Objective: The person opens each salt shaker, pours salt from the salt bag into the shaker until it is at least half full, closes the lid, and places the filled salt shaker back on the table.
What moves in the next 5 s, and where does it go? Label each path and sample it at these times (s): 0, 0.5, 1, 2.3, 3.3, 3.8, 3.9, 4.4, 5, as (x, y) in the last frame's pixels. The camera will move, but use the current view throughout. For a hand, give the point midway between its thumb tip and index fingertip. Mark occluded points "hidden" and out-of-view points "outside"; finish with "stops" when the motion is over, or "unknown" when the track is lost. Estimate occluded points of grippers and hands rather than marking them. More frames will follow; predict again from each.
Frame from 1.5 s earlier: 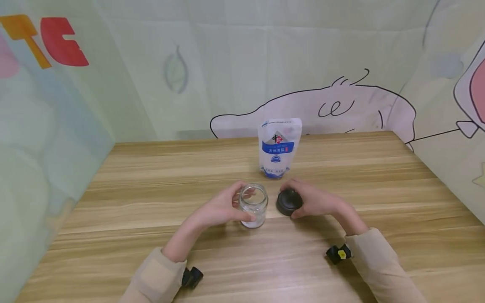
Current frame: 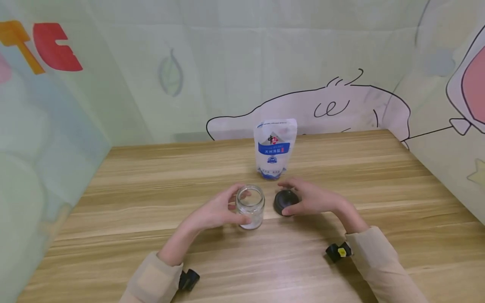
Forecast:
left hand: (242, 202) (234, 202) (228, 193) (234, 162) (249, 156) (254, 156) (255, 158) (258, 161) (256, 162)
right hand: (271, 196) (271, 186) (273, 179) (285, 154) (279, 151) (278, 151) (277, 151) (275, 153) (274, 153)

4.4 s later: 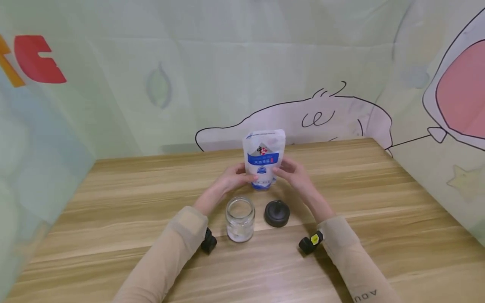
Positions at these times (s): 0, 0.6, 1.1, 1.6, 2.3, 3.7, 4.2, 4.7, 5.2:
white and blue salt bag: (263, 160) (264, 161) (263, 162) (263, 160) (260, 152) (264, 141) (271, 143) (275, 153) (284, 164)
left hand: (248, 170) (246, 171) (245, 171) (245, 169) (242, 162) (244, 154) (249, 159) (254, 170) (263, 185)
right hand: (264, 162) (263, 162) (264, 162) (263, 161) (260, 153) (266, 145) (272, 147) (279, 155) (289, 168)

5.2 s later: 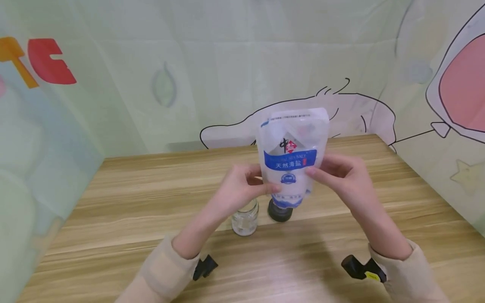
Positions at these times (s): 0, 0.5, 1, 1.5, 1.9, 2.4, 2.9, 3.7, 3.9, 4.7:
white and blue salt bag: (291, 159) (298, 177) (302, 192) (300, 202) (300, 209) (298, 213) (296, 212) (290, 211) stops
left hand: (270, 181) (281, 201) (288, 218) (289, 228) (293, 233) (295, 236) (293, 234) (289, 232) (289, 232) (290, 229)
right hand: (295, 164) (305, 181) (310, 197) (309, 206) (307, 211) (305, 215) (302, 213) (293, 208) (291, 207) (288, 202)

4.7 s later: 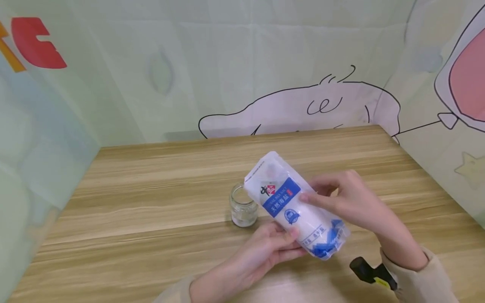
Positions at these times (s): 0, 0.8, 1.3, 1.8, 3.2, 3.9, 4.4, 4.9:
right hand: (291, 196) (286, 189) (283, 184) (280, 182) stops

